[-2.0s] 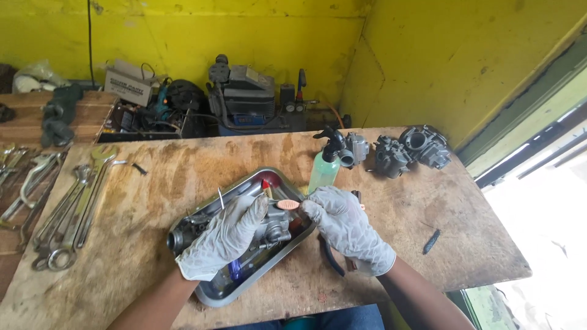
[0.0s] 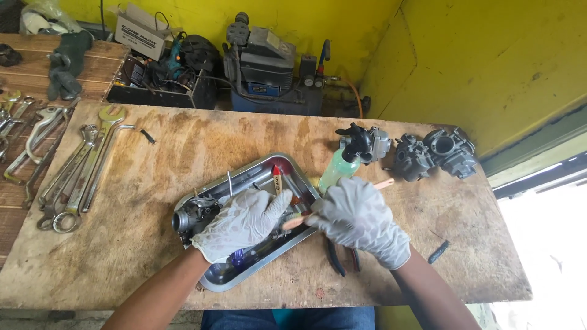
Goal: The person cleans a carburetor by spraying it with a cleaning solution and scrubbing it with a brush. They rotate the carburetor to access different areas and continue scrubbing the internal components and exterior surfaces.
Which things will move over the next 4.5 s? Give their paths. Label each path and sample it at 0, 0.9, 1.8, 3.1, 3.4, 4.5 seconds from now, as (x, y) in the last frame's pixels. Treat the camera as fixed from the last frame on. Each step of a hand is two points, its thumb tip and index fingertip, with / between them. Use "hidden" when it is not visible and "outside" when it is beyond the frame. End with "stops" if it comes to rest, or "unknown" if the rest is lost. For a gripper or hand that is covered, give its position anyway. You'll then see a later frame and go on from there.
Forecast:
gray metal carburetor with black cap: (273, 225) (283, 230) (284, 225) (283, 237) (284, 239) (271, 223)
pink toothbrush: (336, 204) (330, 221) (329, 229) (334, 229) (339, 229) (343, 219)
left hand: (287, 206)/(284, 199) (295, 197)/(278, 227) (296, 204)/(278, 234) (296, 206)/(276, 237) (295, 208)/(274, 238) (266, 185)/(274, 208)
right hand: (304, 227)/(327, 214) (301, 231)/(321, 222) (312, 226)/(318, 230) (307, 234)/(314, 232) (312, 231)/(325, 226) (319, 211)/(325, 214)

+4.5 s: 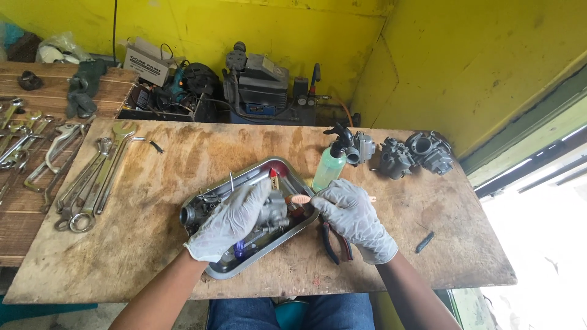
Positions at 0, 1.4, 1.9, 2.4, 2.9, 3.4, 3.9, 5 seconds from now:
gray metal carburetor with black cap: (270, 213) (245, 175) (230, 176) (219, 178) (215, 180) (219, 180) (244, 183) (262, 188)
pink toothbrush: (331, 199) (300, 183) (368, 172) (318, 187) (270, 203) stops
green spray bottle with black trigger: (330, 164) (330, 164) (330, 164) (330, 164) (330, 164) (322, 167) (321, 203) (309, 220)
left hand: (264, 178)/(273, 201) (218, 165)/(240, 163) (206, 162)/(233, 160) (196, 164)/(225, 156) (195, 164)/(229, 155) (192, 167)/(225, 159) (218, 168)/(243, 164) (237, 180)/(253, 180)
right hand: (313, 202)/(318, 205) (289, 182)/(289, 177) (331, 175)/(338, 176) (285, 214)/(289, 204) (333, 167)/(365, 149) (300, 139)/(310, 127) (284, 204)/(286, 194) (284, 218)/(284, 208)

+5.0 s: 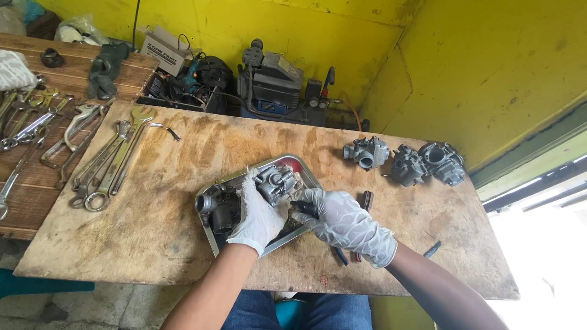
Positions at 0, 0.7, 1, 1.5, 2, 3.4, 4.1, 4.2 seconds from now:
gray metal carburetor with black cap: (276, 183) (280, 184) (278, 182) (279, 183) (281, 182) (287, 186) stops
green spray bottle with black trigger: (323, 218) (321, 223) (328, 217) (329, 216) (332, 216) (340, 212) (338, 220) (340, 219)
left hand: (252, 173)/(267, 175) (263, 165)/(274, 171) (261, 165)/(269, 173) (259, 165)/(266, 180) (271, 164)/(277, 169) (275, 170)/(291, 162) (282, 167)/(290, 160) (281, 170)/(294, 164)
right hand: (297, 215)/(298, 204) (309, 223)/(290, 204) (307, 216)/(307, 203) (302, 209)/(302, 197) (307, 211)/(307, 201) (307, 201)/(311, 199) (307, 213)/(308, 208) (305, 210)/(307, 207)

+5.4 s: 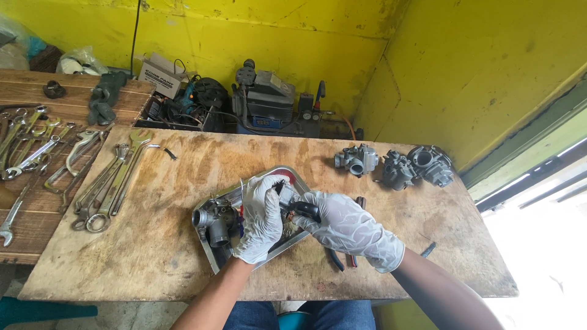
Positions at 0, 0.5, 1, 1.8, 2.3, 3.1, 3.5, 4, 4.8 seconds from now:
gray metal carburetor with black cap: (283, 196) (286, 199) (287, 200) (287, 202) (282, 201) (269, 195) stops
green spray bottle with black trigger: (327, 223) (334, 217) (341, 221) (344, 223) (349, 230) (345, 240) (344, 247) (348, 250) (340, 248)
left hand: (270, 187)/(288, 177) (271, 188)/(288, 178) (273, 187)/(291, 179) (271, 185)/(294, 186) (254, 175)/(286, 180) (249, 170)/(276, 181) stops
right hand: (298, 217)/(299, 212) (301, 207)/(307, 206) (306, 205)/(308, 203) (308, 201)/(311, 203) (302, 208)/(309, 204) (308, 186)/(302, 187) (299, 192)/(299, 201) (303, 196)/(294, 164) (288, 195)/(284, 163)

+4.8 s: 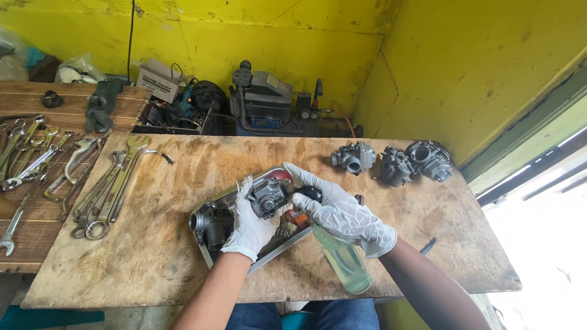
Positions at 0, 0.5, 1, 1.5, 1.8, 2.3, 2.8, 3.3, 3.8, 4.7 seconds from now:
green spray bottle with black trigger: (337, 248) (338, 256) (333, 258) (328, 258) (327, 258) (324, 261) (325, 261) (324, 261) (327, 263) (329, 249)
left hand: (246, 175)/(271, 178) (252, 175)/(276, 176) (250, 177)/(277, 177) (247, 178)/(268, 178) (244, 176)/(266, 176) (240, 173)/(256, 173) (243, 165)/(257, 175) (245, 168)/(265, 165) (253, 170)/(275, 166) (295, 191)/(288, 173)
right hand: (282, 195)/(277, 164) (292, 204)/(286, 175) (277, 209)/(274, 181) (275, 204)/(272, 178) (275, 204)/(273, 178) (275, 205)/(273, 180) (278, 202)/(276, 179) (280, 199)/(278, 176) (284, 194)/(281, 174) (297, 191)/(292, 173)

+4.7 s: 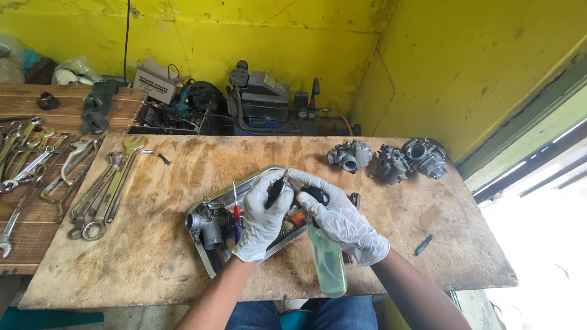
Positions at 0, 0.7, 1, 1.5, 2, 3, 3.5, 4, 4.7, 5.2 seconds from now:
green spray bottle with black trigger: (325, 248) (329, 251) (328, 249) (323, 258) (324, 255) (326, 245) (340, 201) (343, 193) (343, 197) (340, 197)
left hand: (291, 190)/(284, 172) (281, 200)/(267, 151) (282, 200)/(273, 154) (280, 200)/(270, 155) (286, 199)/(272, 157) (291, 203)/(273, 156) (292, 207)/(267, 158) stops
right hand: (292, 190)/(288, 172) (278, 198)/(278, 178) (279, 194)/(277, 174) (269, 200)/(267, 178) (273, 194)/(271, 174) (284, 186)/(281, 173) (340, 164)/(347, 137) (351, 157)/(358, 132) (335, 192)/(361, 135) (323, 173)/(330, 159)

